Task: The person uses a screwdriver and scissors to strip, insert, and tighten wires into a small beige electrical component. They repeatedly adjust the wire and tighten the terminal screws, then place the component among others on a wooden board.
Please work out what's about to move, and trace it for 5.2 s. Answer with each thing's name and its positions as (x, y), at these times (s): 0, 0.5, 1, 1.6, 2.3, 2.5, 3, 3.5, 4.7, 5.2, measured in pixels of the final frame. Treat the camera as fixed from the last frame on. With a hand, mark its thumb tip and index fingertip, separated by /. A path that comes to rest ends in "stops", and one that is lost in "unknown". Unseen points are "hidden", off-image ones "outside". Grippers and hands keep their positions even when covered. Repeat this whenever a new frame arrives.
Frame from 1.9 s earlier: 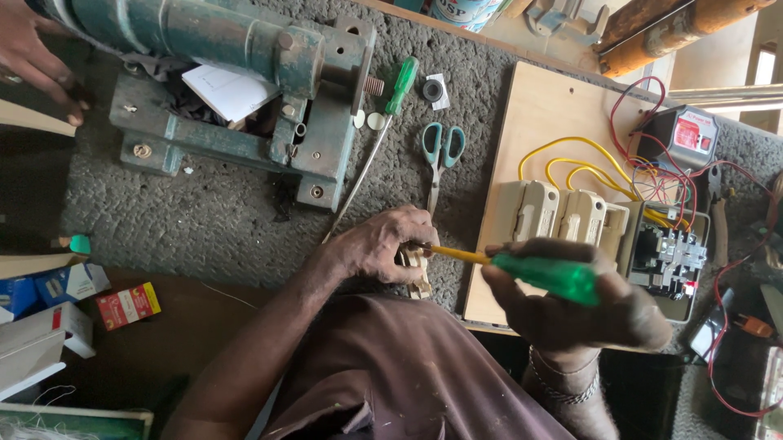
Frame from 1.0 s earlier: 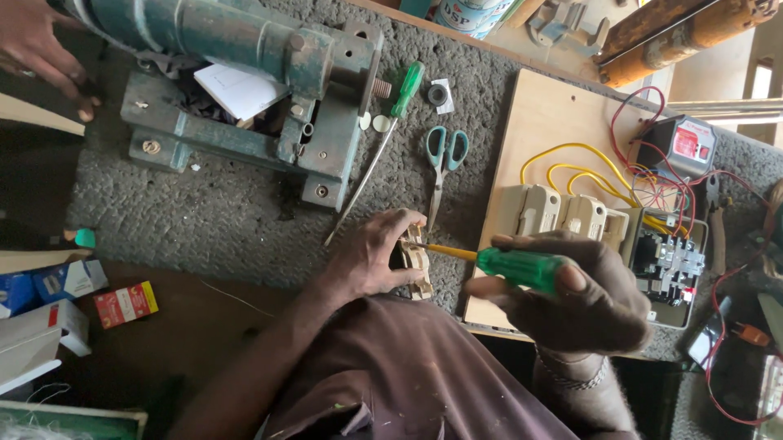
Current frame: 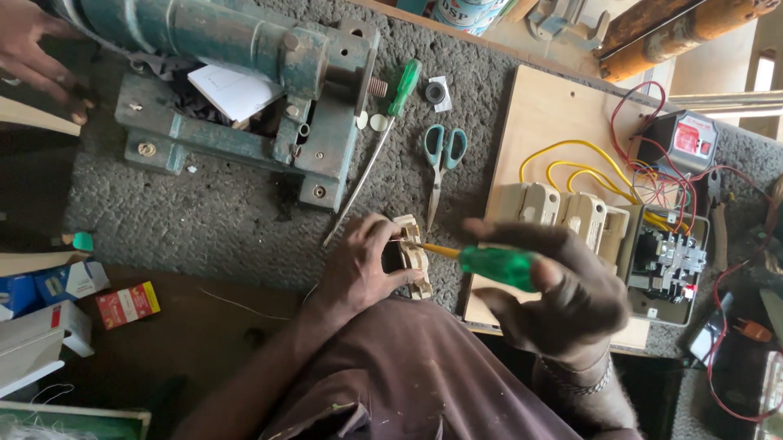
green-handled screwdriver with yellow shaft: (460, 254) (463, 258) (452, 250) (451, 269) (492, 279) (496, 261) (485, 287) (478, 287) (462, 192) (478, 200)
beige ceramic fuse carrier: (414, 258) (414, 259) (413, 258) (412, 257) (412, 256) (412, 257) (413, 258) (412, 258) (432, 265) (394, 266)
thin bare copper wire: (267, 314) (274, 304) (273, 302) (274, 301) (270, 300) (270, 302) (271, 307) (272, 315) (364, 295) (321, 339)
left hand: (421, 280)/(399, 228) (421, 275)/(399, 257) (419, 274)/(398, 258) (418, 275)/(396, 257) (419, 277)/(394, 259) (420, 275)/(397, 257) (419, 275)/(394, 259) (417, 278)/(397, 257) (406, 234)/(447, 223) (383, 275)/(383, 233)
right hand: (462, 279)/(530, 253) (457, 275)/(544, 253) (460, 271)/(508, 254) (504, 339)/(480, 305) (496, 280)/(480, 285) (527, 277)/(485, 291) (542, 302)/(479, 281) (522, 320)/(482, 303) (449, 177)/(478, 138) (405, 274)/(409, 236)

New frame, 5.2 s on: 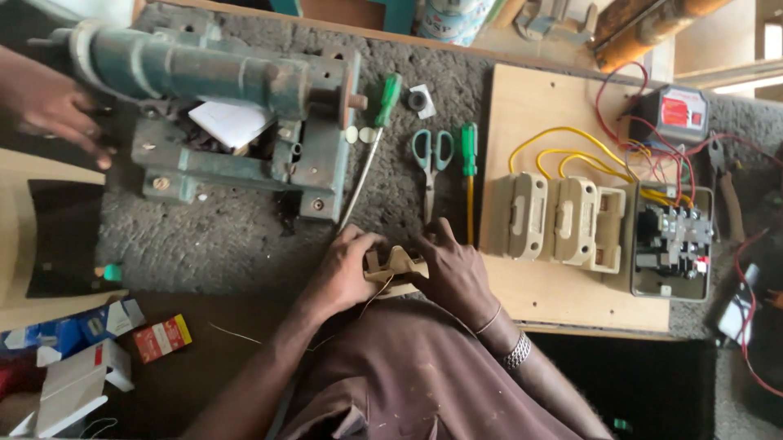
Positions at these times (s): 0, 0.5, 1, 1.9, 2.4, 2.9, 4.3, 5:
green-handled screwdriver with yellow shaft: (470, 196) (470, 196) (470, 196) (470, 196) (470, 196) (470, 196) (461, 216) (441, 221)
beige ceramic fuse carrier: (396, 269) (377, 220) (391, 235) (401, 246) stops
thin bare copper wire: (328, 340) (244, 343) (412, 309) (423, 218) (429, 166) (477, 169) stops
left hand: (388, 279)/(384, 238) (395, 251)/(366, 213) (408, 266)/(398, 187) (416, 258)/(401, 208) (411, 242)/(407, 208) (404, 233)/(407, 204) (405, 265)/(420, 225) (408, 267)/(421, 226)
right hand: (407, 275)/(407, 239) (403, 246)/(412, 221) (436, 260)/(439, 257) (469, 93)/(474, 89) (473, 47)/(475, 51) (460, 234)/(443, 223) (475, 220)/(543, 175) (450, 236)/(494, 193)

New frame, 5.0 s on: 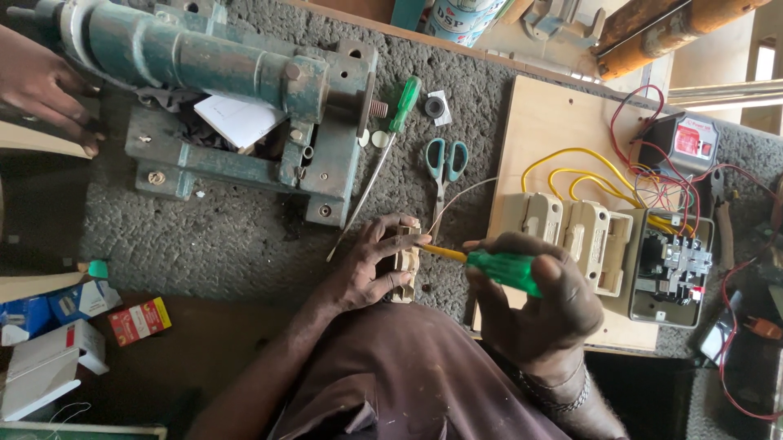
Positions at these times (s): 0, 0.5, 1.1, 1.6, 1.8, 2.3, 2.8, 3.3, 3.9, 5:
green-handled screwdriver with yellow shaft: (466, 258) (469, 258) (461, 257) (433, 235) (436, 247) (443, 255) (456, 253) (445, 247) (370, 178) (456, 246)
beige ceramic fuse carrier: (406, 259) (405, 260) (406, 257) (402, 245) (395, 243) (409, 276) stops
left hand: (410, 278)/(427, 238) (412, 279)/(429, 242) (411, 278)/(428, 240) (412, 273)/(412, 216) (412, 272)/(412, 211) (443, 260)/(448, 251) (447, 264)/(462, 254) (445, 271)/(459, 244) (362, 223)/(358, 212) (446, 254)/(461, 238)
right hand: (472, 271)/(543, 253) (480, 271)/(551, 249) (469, 286)/(534, 249) (538, 265)/(498, 267) (589, 325)/(537, 341) (550, 285)/(449, 250) (449, 262)/(454, 227) (439, 259)/(440, 228) (443, 219)/(430, 196) (449, 253)/(464, 217)

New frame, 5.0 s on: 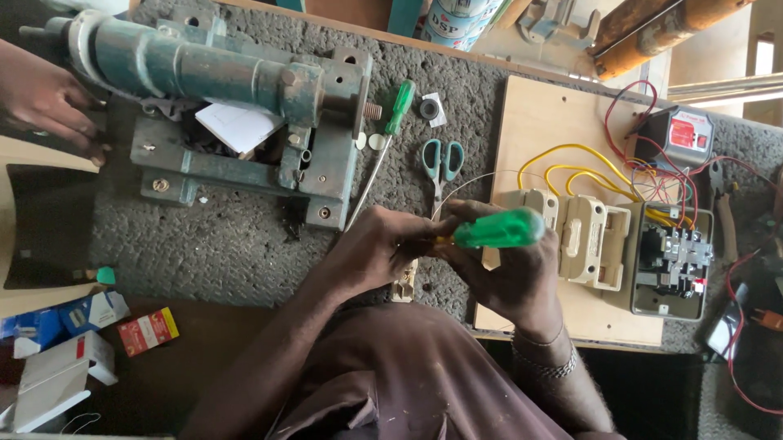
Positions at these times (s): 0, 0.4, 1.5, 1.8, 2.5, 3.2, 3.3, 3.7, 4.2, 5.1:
green-handled screwdriver with yellow shaft: (450, 240) (457, 245) (444, 245) (443, 240) (384, 218) (390, 201) stops
beige ceramic fuse carrier: (406, 271) (406, 271) (406, 271) (406, 271) (406, 271) (406, 271) (396, 256) (402, 256) (404, 249) (409, 236)
thin bare copper wire: (492, 174) (492, 174) (492, 174) (492, 174) (492, 174) (529, 212) (545, 234) (564, 282) (559, 276) (542, 294)
left hand: (440, 248)/(455, 232) (447, 260)/(448, 244) (437, 248)/(435, 239) (433, 249)/(441, 250) (385, 231)/(394, 225) (393, 270)/(371, 235) (413, 263)/(393, 210) (410, 251)/(412, 223) (407, 249)/(415, 226) (395, 252)/(414, 222)
right hand: (440, 244)/(454, 208) (443, 242)/(456, 216) (429, 258)/(448, 227) (429, 252)/(431, 234) (433, 237)/(443, 205) (416, 246)/(418, 231) (416, 242)/(418, 229) (425, 235)/(422, 225) (439, 259)/(423, 243) (430, 264)/(419, 242)

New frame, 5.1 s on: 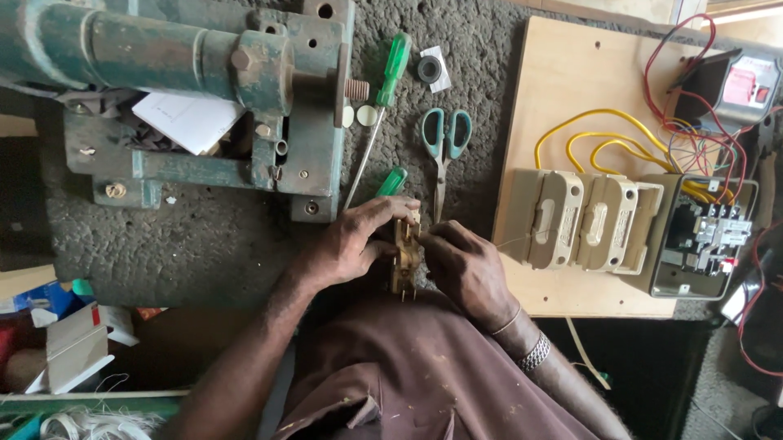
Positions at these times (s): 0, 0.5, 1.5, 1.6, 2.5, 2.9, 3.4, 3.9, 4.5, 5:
beige ceramic fuse carrier: (406, 249) (441, 263) (463, 249) (461, 245) (447, 238) (447, 236) (450, 242) (442, 242) (445, 241) (446, 236)
thin bare copper wire: (557, 287) (552, 242) (471, 293) (556, 254) (497, 288) (565, 282) (580, 281) (567, 293) (583, 290) (571, 285)
left hand: (392, 246)/(413, 216) (416, 248)/(435, 218) (422, 237)/(449, 237) (426, 235)/(450, 235) (425, 254)/(438, 244) (426, 257)/(440, 250) (438, 283)/(433, 255) (443, 280)/(431, 243) (444, 281)/(434, 255) (441, 274)/(428, 244)
right hand: (432, 259)/(420, 237) (444, 265)/(440, 240) (456, 259)/(457, 238) (462, 257)/(461, 236) (455, 262)/(459, 234) (723, 322)/(738, 298) (458, 253)/(464, 232) (445, 250)/(456, 252) (464, 252)/(462, 240) (454, 254)/(452, 237)

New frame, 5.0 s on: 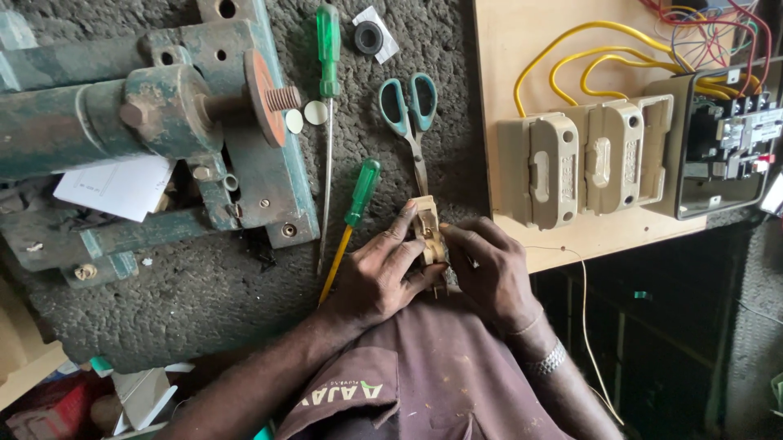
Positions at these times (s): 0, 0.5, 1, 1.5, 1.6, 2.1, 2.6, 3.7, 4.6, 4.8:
thin bare copper wire: (582, 271) (597, 260) (560, 266) (601, 254) (582, 262) (612, 248) (644, 225) (625, 257) (525, 171) (507, 154)
left hand: (441, 269)/(420, 242) (439, 269)/(419, 239) (415, 241)/(428, 212) (414, 221)/(437, 212) (414, 221)/(436, 211) (418, 232)/(437, 213) (422, 214)/(436, 212) (437, 273)/(428, 238) (437, 268)/(425, 242) (439, 266)/(428, 242)
right hand: (451, 244)/(444, 227) (452, 245)/(441, 226) (463, 265)/(437, 236) (458, 256)/(436, 225) (459, 258)/(437, 225) (455, 256)/(435, 226) (457, 261)/(435, 232) (456, 260)/(451, 237) (458, 254)/(452, 251) (462, 256)/(447, 247)

